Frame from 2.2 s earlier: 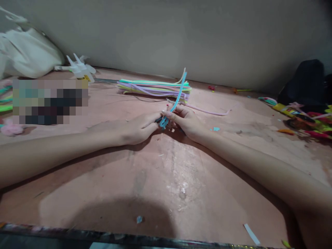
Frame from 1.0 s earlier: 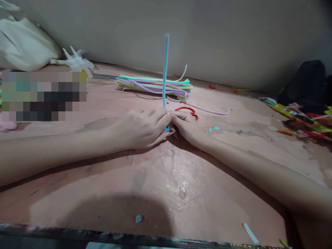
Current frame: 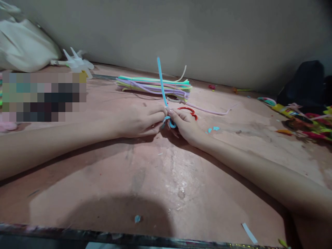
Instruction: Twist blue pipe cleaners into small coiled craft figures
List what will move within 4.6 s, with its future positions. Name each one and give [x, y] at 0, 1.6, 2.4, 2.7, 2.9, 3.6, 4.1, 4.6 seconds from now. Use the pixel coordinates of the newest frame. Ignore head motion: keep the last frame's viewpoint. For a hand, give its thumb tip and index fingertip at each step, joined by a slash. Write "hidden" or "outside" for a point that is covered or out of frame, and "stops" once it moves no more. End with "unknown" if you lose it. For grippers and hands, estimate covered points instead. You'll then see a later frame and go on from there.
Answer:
long blue pipe cleaner with looped end: [165, 101] [167, 93] [160, 105] [161, 101] [166, 101] [172, 102] [164, 98] [169, 96]
left hand: [162, 123]/[159, 126] [167, 109]/[159, 123] [163, 111]/[158, 119] [162, 114]/[159, 120] [163, 115]/[161, 122] [166, 109]/[162, 129] [173, 114]/[169, 129] [172, 109]/[173, 126]
right hand: [164, 105]/[169, 123] [159, 113]/[160, 130] [161, 113]/[162, 128] [158, 116]/[162, 129] [158, 119]/[161, 131] [161, 114]/[161, 124] [156, 123]/[161, 136] [156, 121]/[157, 130]

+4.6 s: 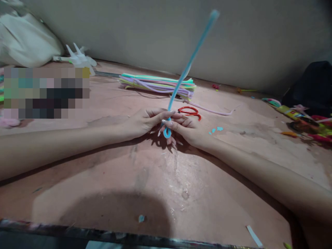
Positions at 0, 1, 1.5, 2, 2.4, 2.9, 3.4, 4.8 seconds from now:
long blue pipe cleaner with looped end: [174, 95] [164, 99] [164, 103] [159, 103] [171, 121] [172, 121] [175, 122] [177, 108]
left hand: [177, 108]/[177, 125] [169, 122]/[164, 120] [169, 123]/[165, 121] [169, 125]/[164, 123] [168, 125]/[165, 123] [170, 123]/[165, 125] [174, 119]/[166, 125] [167, 119]/[168, 124]
right hand: [161, 120]/[162, 130] [169, 111]/[171, 127] [166, 114]/[164, 127] unknown

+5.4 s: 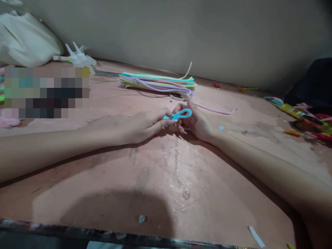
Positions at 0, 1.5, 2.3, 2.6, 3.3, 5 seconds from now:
long blue pipe cleaner with looped end: [177, 116] [171, 106] [164, 123] [164, 124] [169, 107] [170, 92]
left hand: [171, 120]/[170, 126] [174, 104]/[166, 118] [179, 108]/[169, 118] [181, 109]/[168, 121] [174, 111]/[167, 120] [175, 98]/[176, 111]
right hand: [180, 97]/[179, 117] [180, 100]/[181, 113] [178, 108]/[180, 116] [177, 107]/[179, 115] [171, 113]/[174, 124] [163, 107]/[173, 122]

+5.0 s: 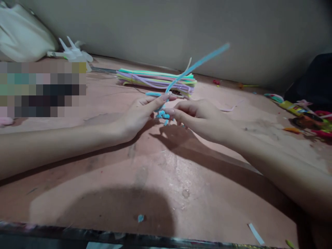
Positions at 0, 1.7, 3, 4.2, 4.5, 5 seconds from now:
long blue pipe cleaner with looped end: [169, 89] [157, 88] [154, 62] [164, 85] [165, 90] [164, 90]
left hand: [175, 95]/[176, 108] [153, 80]/[145, 86] [159, 74]/[164, 79] [175, 95]/[162, 100] [168, 99]/[160, 103] [170, 102]/[162, 92]
right hand: [162, 104]/[172, 119] [216, 97]/[214, 95] [157, 84]/[168, 89] [164, 107]/[171, 116] [160, 112]/[169, 119] [159, 108]/[167, 118]

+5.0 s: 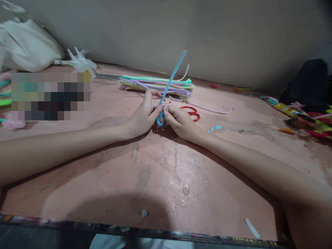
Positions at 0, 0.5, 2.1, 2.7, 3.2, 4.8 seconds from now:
long blue pipe cleaner with looped end: [164, 95] [166, 95] [171, 94] [166, 99] [171, 100] [168, 104]
left hand: [169, 105]/[162, 97] [169, 106]/[162, 101] [168, 99]/[162, 107] [169, 102]/[163, 112] [166, 110]/[165, 116] [165, 106]/[161, 114]
right hand: [160, 111]/[167, 121] [160, 109]/[167, 120] [159, 110]/[165, 120] [165, 104]/[167, 117] [161, 110]/[165, 123] [159, 115]/[164, 126]

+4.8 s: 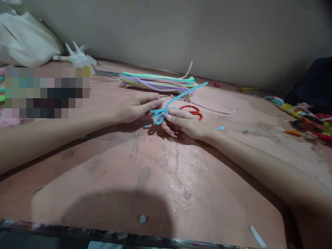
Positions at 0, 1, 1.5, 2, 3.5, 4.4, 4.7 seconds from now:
long blue pipe cleaner with looped end: [170, 103] [174, 101] [171, 102] [173, 104] [181, 103] [182, 105] [184, 106]
left hand: [167, 105]/[162, 113] [172, 113]/[172, 118] [175, 116]/[172, 120] [173, 117]/[169, 122] [174, 125]/[158, 127] [163, 121]/[160, 128] [164, 124]/[164, 129]
right hand: [160, 115]/[165, 126] [157, 118]/[161, 126] [157, 119]/[160, 128] [155, 121]/[162, 131] [164, 101]/[175, 120] [162, 112]/[174, 123] [163, 112]/[174, 122]

